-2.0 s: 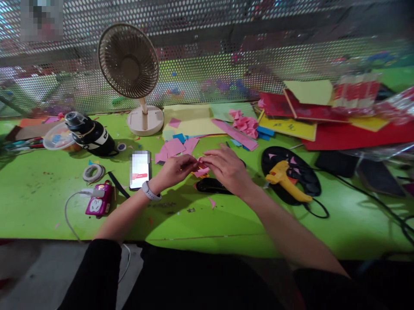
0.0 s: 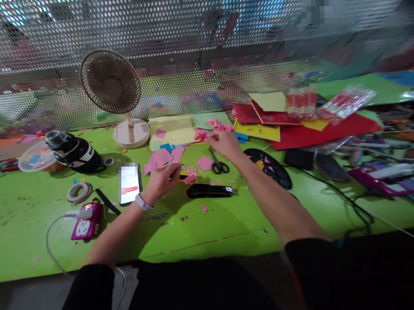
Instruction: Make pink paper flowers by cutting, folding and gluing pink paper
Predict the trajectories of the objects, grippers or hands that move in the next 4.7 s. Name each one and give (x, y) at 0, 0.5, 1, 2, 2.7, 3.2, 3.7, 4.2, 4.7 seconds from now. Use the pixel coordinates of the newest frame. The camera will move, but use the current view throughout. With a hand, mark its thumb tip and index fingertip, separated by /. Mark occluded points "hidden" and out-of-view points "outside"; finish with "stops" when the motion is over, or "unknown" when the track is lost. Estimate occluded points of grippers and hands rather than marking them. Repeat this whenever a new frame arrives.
pink paper piece: (166, 157) (166, 157) (164, 157) (186, 170) stops
left hand: (179, 170)/(181, 166) (194, 187)/(197, 184) unknown
right hand: (210, 138)/(209, 141) (192, 155)/(191, 155) (165, 160)/(170, 156) (190, 179)/(185, 180) (191, 171)/(192, 174) (190, 172)/(193, 171) (190, 172)/(193, 172) (195, 165)/(199, 167) (192, 167)/(198, 169)

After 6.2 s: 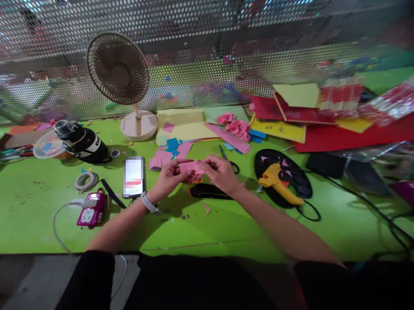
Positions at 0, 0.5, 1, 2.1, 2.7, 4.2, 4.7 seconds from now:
left hand: (195, 174)/(192, 161) (192, 170)/(190, 160) (193, 173)/(190, 160) (192, 175)/(188, 158) (189, 170)/(185, 156) (190, 169)/(188, 172) (196, 177)/(200, 175)
right hand: (196, 164)/(204, 171) (193, 170)/(198, 174) (192, 173)/(195, 173) (196, 177)/(195, 174) (202, 170)/(203, 172) (199, 178)/(190, 178) (198, 171)/(197, 169)

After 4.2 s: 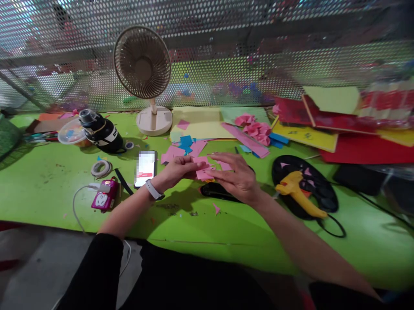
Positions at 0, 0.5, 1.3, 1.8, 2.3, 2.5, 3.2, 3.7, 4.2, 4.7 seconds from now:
pink paper piece: (202, 164) (207, 167) (207, 167) (207, 166) (214, 171) (211, 173) (209, 169) (202, 161) (198, 157) (193, 151)
black scissors: (240, 156) (240, 156) (240, 156) (240, 156) (240, 156) (240, 156) (240, 156) (243, 162) (232, 165) (212, 170)
left hand: (205, 164)/(201, 168) (211, 172)/(214, 172) (210, 170)/(215, 169) (209, 169)/(214, 171) (213, 172)/(216, 177) (215, 177)/(214, 181) (214, 175)/(211, 179) (206, 164)/(201, 167) (203, 160)/(199, 164) (199, 155)/(194, 160)
right hand: (213, 175)/(204, 174) (212, 167)/(211, 166) (212, 167)/(212, 166) (211, 167)/(211, 167) (212, 166)/(218, 171) (212, 167)/(218, 173) (210, 166)/(212, 178) (239, 170)/(247, 171) unknown

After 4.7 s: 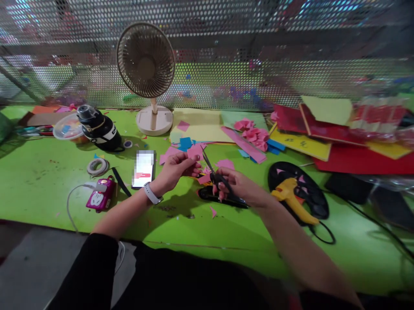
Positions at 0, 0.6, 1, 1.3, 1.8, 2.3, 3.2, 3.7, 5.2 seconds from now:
pink paper piece: (195, 153) (195, 154) (196, 155) (195, 155) (195, 154) (198, 158) (200, 162) (197, 165) (188, 185)
black scissors: (215, 175) (214, 176) (214, 176) (215, 176) (216, 175) (219, 175) (220, 174) (234, 160) (259, 188)
left hand: (200, 158)/(195, 162) (201, 159)/(197, 164) (202, 160)/(197, 164) (201, 159)/(198, 163) (198, 156)/(196, 163) (199, 156)/(196, 162) (201, 161)/(199, 166) (195, 153)/(194, 163) (187, 182)/(186, 174)
right hand: (216, 185)/(214, 181) (211, 187)/(213, 181) (210, 187)/(217, 182) (210, 183)/(218, 182) (212, 181)/(220, 182) (213, 181)/(221, 182) (214, 183)/(222, 182) (226, 167)/(232, 169) (230, 165)/(229, 168)

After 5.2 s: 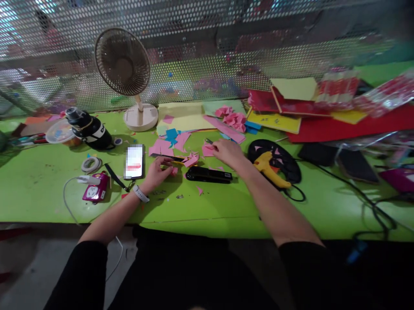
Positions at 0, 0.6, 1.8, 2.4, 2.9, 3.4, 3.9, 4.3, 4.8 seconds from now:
pink paper piece: (209, 149) (206, 136) (185, 144) stops
left hand: (174, 168)/(173, 162) (175, 150)/(176, 150) (186, 141)/(188, 137) (191, 151)/(190, 132) (190, 147)/(190, 133) (190, 148)/(190, 132) (190, 148)/(190, 133) (192, 151)/(192, 135) (190, 149)/(188, 135)
right hand: (212, 149)/(212, 152) (210, 140)/(209, 141) (190, 150)/(186, 150) (193, 144)/(194, 143) (193, 145)/(194, 144) (193, 145)/(193, 144) (192, 145)/(195, 143) (193, 144)/(199, 148) (189, 148)/(198, 156)

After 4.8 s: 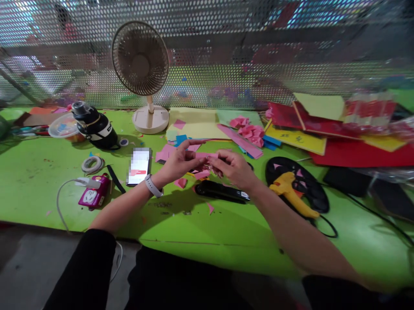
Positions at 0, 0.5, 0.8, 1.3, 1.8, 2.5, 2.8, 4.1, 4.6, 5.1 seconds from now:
pink paper piece: (204, 158) (203, 157) (204, 152) (202, 151) (202, 158) (206, 160) (206, 160) (204, 166) (203, 159) (198, 148)
black scissors: hidden hidden hidden hidden hidden hidden hidden (246, 164) (246, 164) (235, 162)
left hand: (207, 161)/(205, 143) (205, 162)/(203, 145) (197, 156)/(195, 140) (200, 148)/(198, 154) (205, 157)/(200, 160) (208, 164)/(209, 164) (208, 164)/(209, 165) (210, 172)/(204, 174) (206, 162)/(201, 163) (200, 152)/(197, 156)
right hand: (207, 159)/(214, 168) (207, 163)/(211, 168) (211, 157)/(216, 164) (209, 161)/(207, 161) (209, 166)/(202, 165) (208, 159)/(209, 159) (207, 159)/(210, 161) (204, 163)/(211, 169) (209, 161)/(212, 171) (239, 169)/(241, 166)

